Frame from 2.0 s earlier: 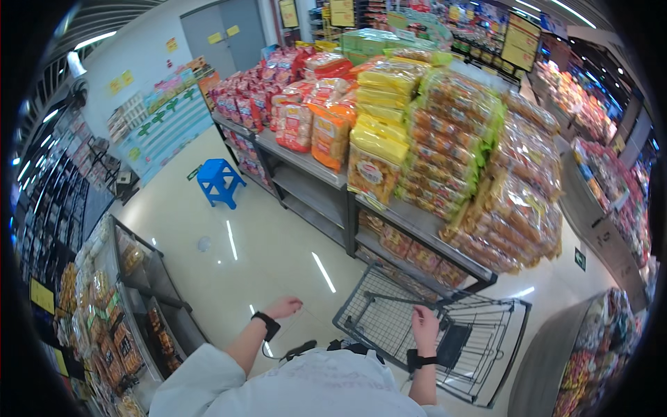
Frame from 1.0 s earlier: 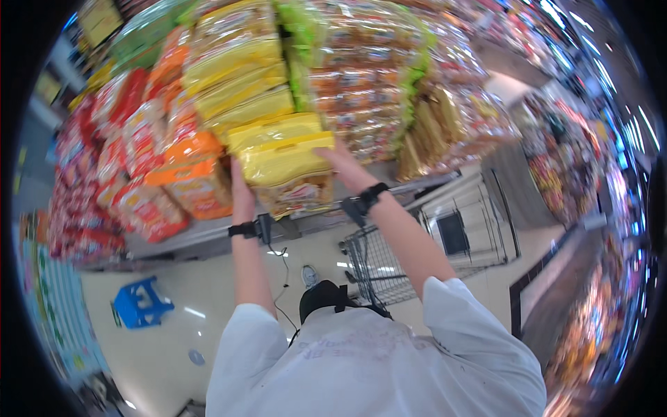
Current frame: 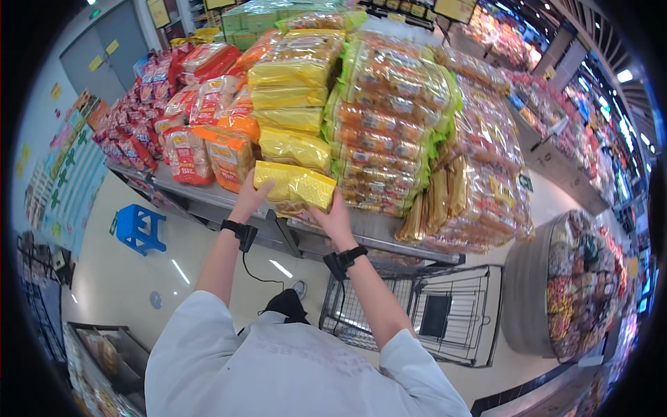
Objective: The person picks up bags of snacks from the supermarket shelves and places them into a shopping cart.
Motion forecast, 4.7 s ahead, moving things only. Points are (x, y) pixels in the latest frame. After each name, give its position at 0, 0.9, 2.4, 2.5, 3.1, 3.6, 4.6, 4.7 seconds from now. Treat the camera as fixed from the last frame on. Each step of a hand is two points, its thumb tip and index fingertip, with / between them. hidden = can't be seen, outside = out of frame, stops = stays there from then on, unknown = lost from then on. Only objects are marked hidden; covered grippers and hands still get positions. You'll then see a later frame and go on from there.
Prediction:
yellow bread bag: (295, 190) (287, 207) (322, 254) (324, 255) (422, 314) (408, 324) (397, 317) (397, 317)
yellow bread bag: (295, 149) (286, 162) (406, 336) (407, 336) (415, 342) stops
left hand: (268, 178)/(264, 170) (255, 190)/(257, 184) (337, 230)/(322, 222) (340, 234)/(325, 228) (416, 308)/(414, 304) (375, 299)/(375, 302) (268, 225)/(274, 225) (239, 216)/(246, 215)
right hand: (312, 207)/(329, 182) (321, 166)/(324, 163) (430, 350)/(429, 345) (431, 349)/(430, 345) (426, 323)/(434, 298) (407, 324)/(408, 317) (413, 324)/(420, 319) (373, 294)/(380, 286)

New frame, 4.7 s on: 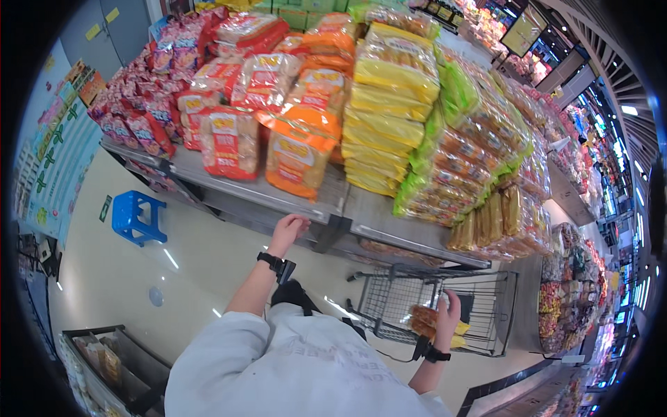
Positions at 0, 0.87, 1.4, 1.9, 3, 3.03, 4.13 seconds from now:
orange rice cracker bags: (302, 141) (302, 141) (303, 141) (293, 150) (289, 140) (290, 140) (286, 160)
left hand: (302, 219)/(309, 219) (258, 156)/(251, 140) (270, 160)/(271, 135) (247, 165)/(255, 145) (267, 155)/(277, 132) (266, 155)/(276, 131) (252, 170)/(263, 139)
right hand: (442, 301)/(447, 294) (341, 198)/(348, 180) (342, 146)/(333, 156) (337, 149)/(338, 152) (292, 162)/(302, 127) (292, 162)/(303, 128) (298, 179)/(294, 155)

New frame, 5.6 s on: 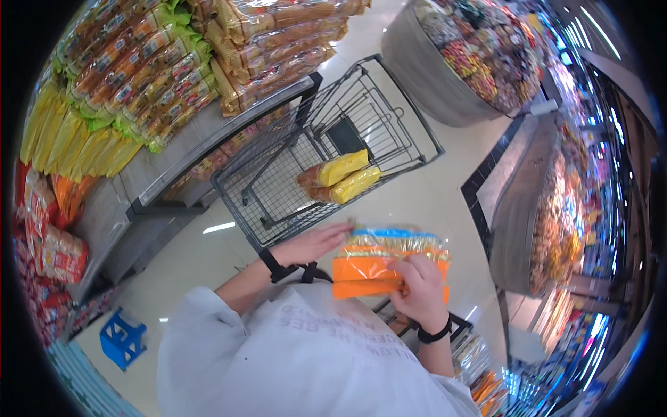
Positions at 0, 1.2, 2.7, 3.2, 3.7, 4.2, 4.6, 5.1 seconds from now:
orange rice cracker bags: (391, 266) (315, 155) (339, 135) stops
green-edged bread bag: (112, 4) (112, 4) (112, 4) (112, 4) outside hidden (313, 131) (413, 98)
left hand: (341, 239)/(349, 225) (317, 231)/(314, 234) (268, 214)/(258, 211) (107, 91)/(92, 89) unknown
right hand: (405, 284)/(398, 267) (326, 160)/(313, 145) (407, 241)/(407, 237) (391, 188)/(387, 188) (380, 224)/(378, 222) (386, 207)/(384, 205) (399, 150)/(366, 146) (449, 110)/(447, 103)

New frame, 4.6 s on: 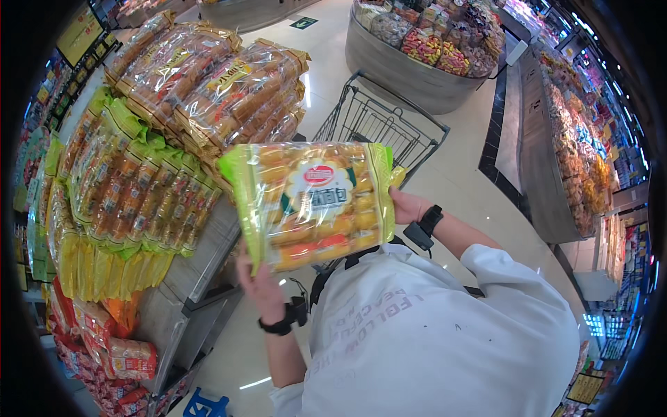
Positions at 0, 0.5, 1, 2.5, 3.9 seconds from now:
green-edged bread bag: (313, 203) (392, 121) (343, 142) (329, 156) (333, 144)
gold-edged mini bread bags: (242, 89) (242, 89) (242, 89) (242, 89) (229, 101)
left hand: (262, 261)/(257, 253) (344, 189)/(335, 180) (344, 184)/(335, 179) (313, 220)/(305, 220) (202, 136)/(195, 139)
right hand: (394, 187)/(366, 191) (428, 122)/(423, 114) (359, 112)/(344, 110) (350, 159)/(336, 143) (272, 63)/(275, 66)

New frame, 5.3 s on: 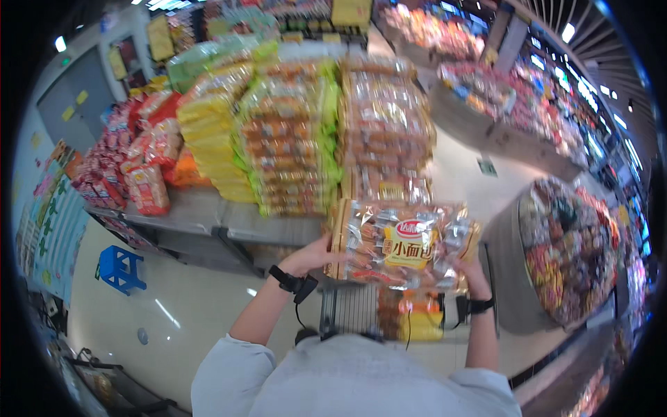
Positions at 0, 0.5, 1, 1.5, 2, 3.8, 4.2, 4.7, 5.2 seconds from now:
metal shopping cart: (391, 311) (391, 311) (391, 311) (391, 311) (406, 295) (432, 222) (434, 200) (422, 172) (409, 151)
gold-edged mini bread bags: (401, 246) (393, 306) (362, 323) (426, 131) stops
left hand: (349, 254)/(351, 231) (352, 325)/(355, 320) (362, 305)/(352, 299) (340, 303)/(335, 301) (313, 312)/(306, 312) (417, 297)/(417, 298) (437, 262)/(433, 262) (443, 217)/(447, 227) (448, 184)/(442, 194)
right hand: (450, 257)/(451, 238) (416, 310)/(416, 287) (387, 334)/(380, 320) (430, 331)/(429, 323) (485, 332)/(485, 335) (482, 203)/(480, 208) (473, 179)/(474, 184) (461, 151)/(462, 153) (440, 128)/(441, 129)

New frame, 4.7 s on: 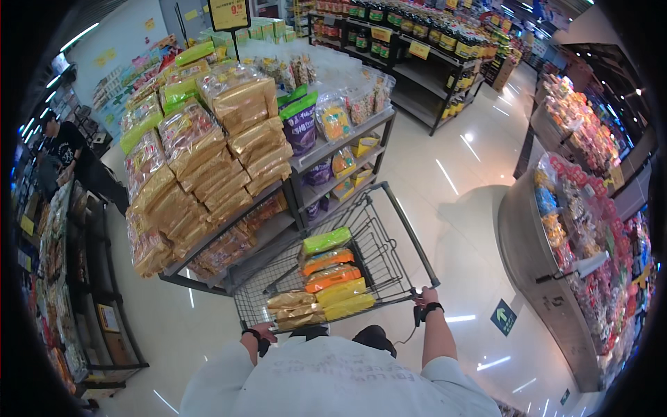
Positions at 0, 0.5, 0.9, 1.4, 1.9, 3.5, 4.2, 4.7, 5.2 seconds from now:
metal shopping cart: (331, 266) (362, 231) (392, 212) (402, 207) (401, 203) (407, 185) stops
purple prune pouch: (300, 127) (300, 127) (300, 127) (300, 127) (312, 129) (379, 194) stops
left hand: (274, 323)/(275, 335) (331, 306)/(319, 307) (359, 293)/(355, 292) (390, 281)/(392, 279) (379, 259)/(373, 263) (328, 171)/(324, 170) (320, 123)/(308, 121) (324, 127)/(313, 129) (322, 129)/(317, 127)
right hand: (422, 288)/(421, 291) (449, 234)/(449, 237) (461, 202)/(465, 198) (305, 115)/(300, 100) (327, 105)/(331, 104) (395, 206)/(394, 207) (394, 182)/(394, 183) (396, 180)/(395, 180) (384, 141)/(380, 137)

